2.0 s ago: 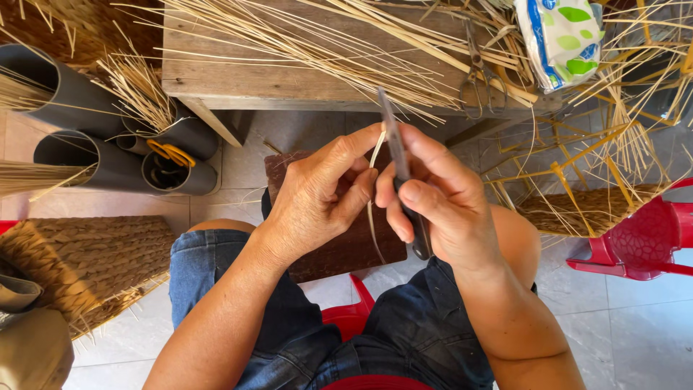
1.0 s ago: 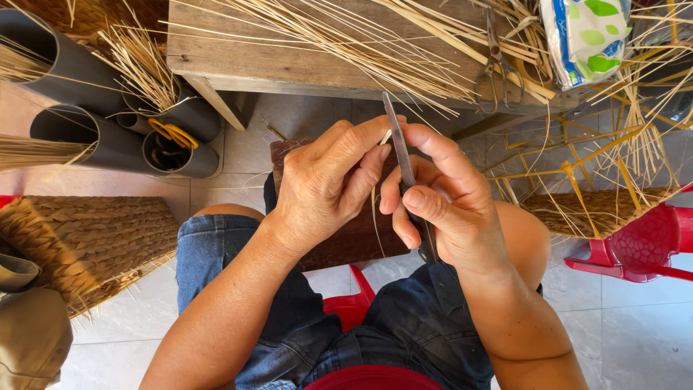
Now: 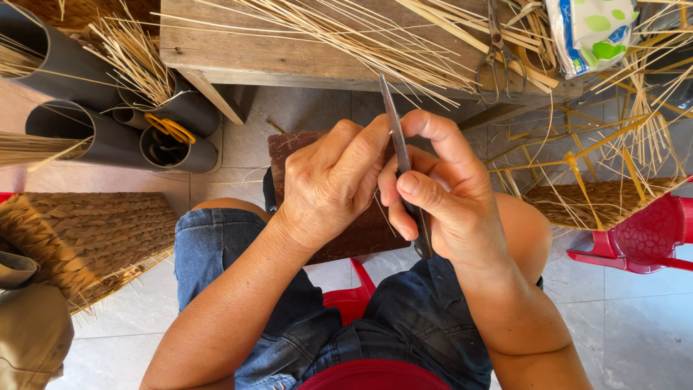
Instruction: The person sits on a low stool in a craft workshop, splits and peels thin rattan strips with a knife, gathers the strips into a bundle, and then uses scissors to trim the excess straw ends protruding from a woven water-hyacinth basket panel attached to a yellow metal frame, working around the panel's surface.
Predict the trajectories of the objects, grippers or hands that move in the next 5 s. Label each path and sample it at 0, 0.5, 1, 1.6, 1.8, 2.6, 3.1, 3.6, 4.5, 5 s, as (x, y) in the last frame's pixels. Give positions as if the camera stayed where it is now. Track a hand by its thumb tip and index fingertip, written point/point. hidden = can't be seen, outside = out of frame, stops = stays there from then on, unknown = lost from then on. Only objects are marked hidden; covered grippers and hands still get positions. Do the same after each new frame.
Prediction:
black-handled knife: (405, 168) (404, 164) (405, 164) (400, 165) (391, 168) (375, 192) (562, 162) (463, 196) (451, 168) (423, 191)
single thin rattan strip: (378, 195) (381, 195) (366, 198) (375, 191) (366, 196) (348, 142) (218, 71) (404, 86) (467, 122) (462, 127)
left hand: (381, 143)/(390, 114) (391, 141)/(392, 131) (383, 146)/(388, 134) (384, 136)/(370, 135) (375, 136)/(358, 139) (277, 84)/(269, 96) (58, 74)/(72, 90) (261, 106)/(262, 105) (400, 174)/(405, 170) (403, 174)/(409, 182)
right hand: (408, 177)/(401, 124) (407, 172)/(398, 119) (410, 175)/(400, 124) (403, 173)/(396, 134) (392, 174)/(386, 134) (365, 176)/(354, 151) (587, 137)/(603, 124) (488, 174)/(452, 135) (457, 173)/(440, 130) (426, 197)/(413, 164)

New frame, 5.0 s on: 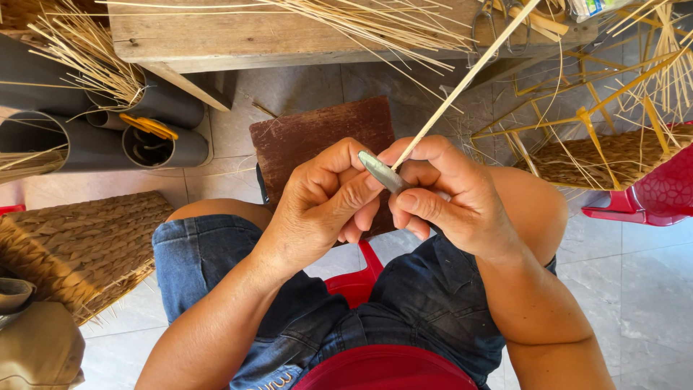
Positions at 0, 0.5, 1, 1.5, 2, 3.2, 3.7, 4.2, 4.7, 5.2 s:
black-handled knife: (401, 187) (429, 164) (410, 187) (443, 156) (445, 160) (431, 173) (433, 169) (425, 177) (459, 155) (462, 153)
single thin rattan strip: (439, 113) (451, 122) (455, 116) (466, 125) (469, 121) (463, 129) (465, 124) (460, 120) (460, 143) (450, 152)
left hand: (374, 173)/(383, 180) (390, 191)/(393, 202) (382, 183)/(393, 195) (393, 201)/(399, 215) (402, 196)/(411, 200) (392, 199)/(397, 223) (399, 190)/(407, 199) (389, 191)/(395, 211) (400, 195)/(410, 210) (390, 195)/(395, 214)
right hand: (404, 194)/(388, 157) (429, 174)/(419, 155) (411, 191)/(400, 167) (446, 165)/(434, 157) (446, 167)/(440, 143) (443, 170)/(438, 161) (434, 175)/(429, 155) (428, 180)/(420, 162) (461, 156)/(452, 146) (463, 155)/(450, 145)

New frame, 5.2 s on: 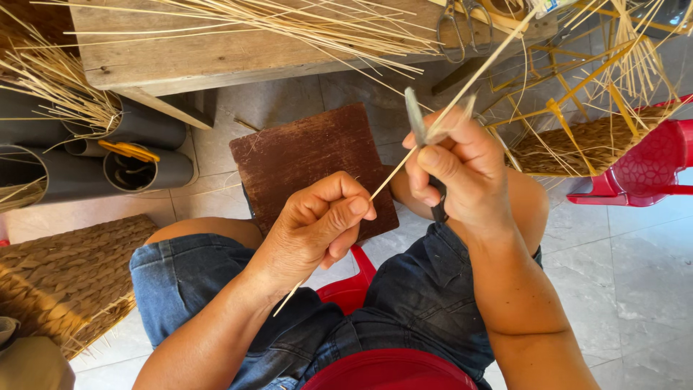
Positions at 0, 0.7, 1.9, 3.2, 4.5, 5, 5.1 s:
black-handled knife: (424, 152) (434, 148) (405, 171) (439, 121) (433, 116) (429, 115) (425, 117)
single thin rattan strip: (413, 152) (410, 119) (382, 146) hidden hidden hidden hidden
left hand: (358, 198)/(366, 216) (360, 191)/(360, 198) (349, 185)/(359, 203) outside (49, 116)/(39, 106) (30, 92)/(11, 76) (36, 89)/(15, 70)
right hand: (425, 153)/(413, 146) (436, 143)/(431, 90) (405, 168)/(385, 131) (440, 100)/(428, 95) (433, 89)/(419, 83) (425, 93)/(416, 92) (423, 95)/(413, 96)

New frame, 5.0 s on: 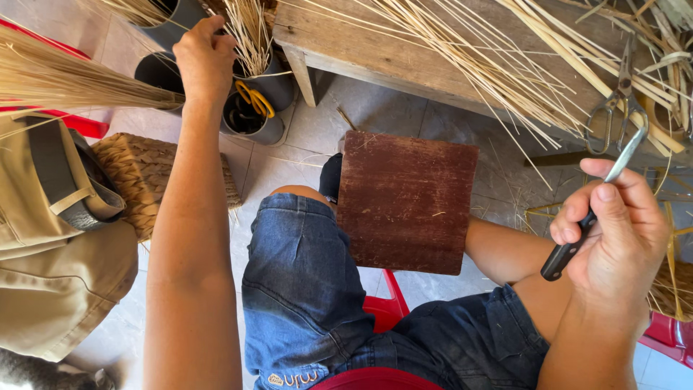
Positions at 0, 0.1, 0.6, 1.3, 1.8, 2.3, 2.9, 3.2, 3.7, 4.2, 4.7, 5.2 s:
black-handled knife: (597, 206) (592, 206) (658, 181) (642, 184) (658, 183) (690, 201) (530, 238) (562, 206) (576, 193) (509, 176) (521, 161) (553, 168)
bundle of thin rattan strips: (449, 41) (449, 41) (449, 41) (420, 29) (425, 42) (567, 15) (501, 216) (557, 152) (590, 133) (520, 140) (521, 111) (551, 110)
left hand: (227, 29)/(221, 11) (233, 28)/(226, 7) (375, 50)/(380, 3) (478, 125)/(529, 50) (502, 103)/(517, 96) (647, 21)/(610, 21) (535, 330)/(533, 319) (494, 308)/(551, 322) (499, 209)/(515, 159) (478, 178)/(477, 175) (482, 169)/(484, 174) (485, 169)/(480, 180)
right hand: (606, 185)/(592, 179) (602, 186)/(588, 182) (673, 155)/(657, 148) (647, 169)/(624, 153) (668, 165)/(646, 149) outside (510, 219)/(478, 195) (543, 175)/(537, 174) (531, 187)/(543, 181) (477, 183)/(494, 161) (486, 169)/(500, 150) (513, 172)/(506, 167)

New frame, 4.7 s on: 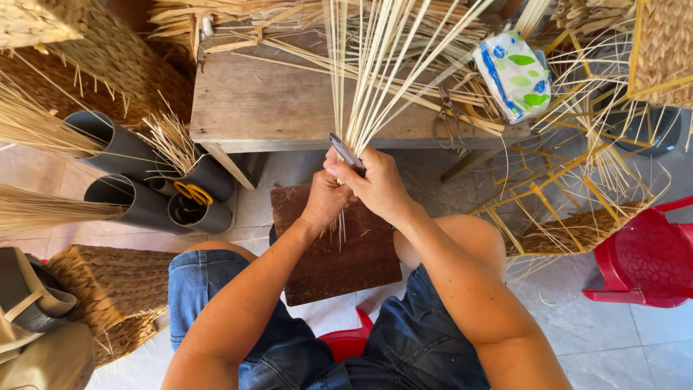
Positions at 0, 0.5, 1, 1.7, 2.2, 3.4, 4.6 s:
black-handled knife: (350, 156) (365, 152) (387, 149) hidden hidden hidden (358, 114)
bundle of thin rattan strips: (360, 132) (375, 126) (384, 124) (299, 122) (315, 113) (331, 141) (413, 143)
left hand: (358, 179)/(360, 182) (362, 179)/(364, 189) (373, 186)/(374, 175) (301, 140)/(323, 144) (317, 136)/(338, 141) (333, 158)/(345, 167) (386, 179)/(388, 196)
right hand: (331, 168)/(335, 154) (342, 162)/(339, 162) (359, 144)/(357, 144) (367, 116)/(356, 105) (326, 104)/(332, 86) (349, 113)/(342, 122) (440, 88)/(438, 104)

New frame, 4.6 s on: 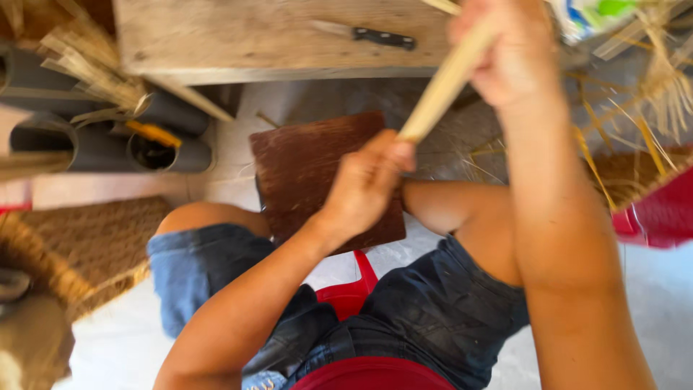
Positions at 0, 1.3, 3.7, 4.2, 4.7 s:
bundle of thin rattan strips: (444, 87) (466, 98) (217, 85) (227, 59) (229, 39)
left hand: (403, 147)/(404, 167) (399, 148)/(406, 129) (210, 87)/(245, 95) (227, 79)/(257, 82) (233, 70)/(263, 77)
right hand: outside/(486, 19) outside/(532, 47) outside/(613, 201) outside outside

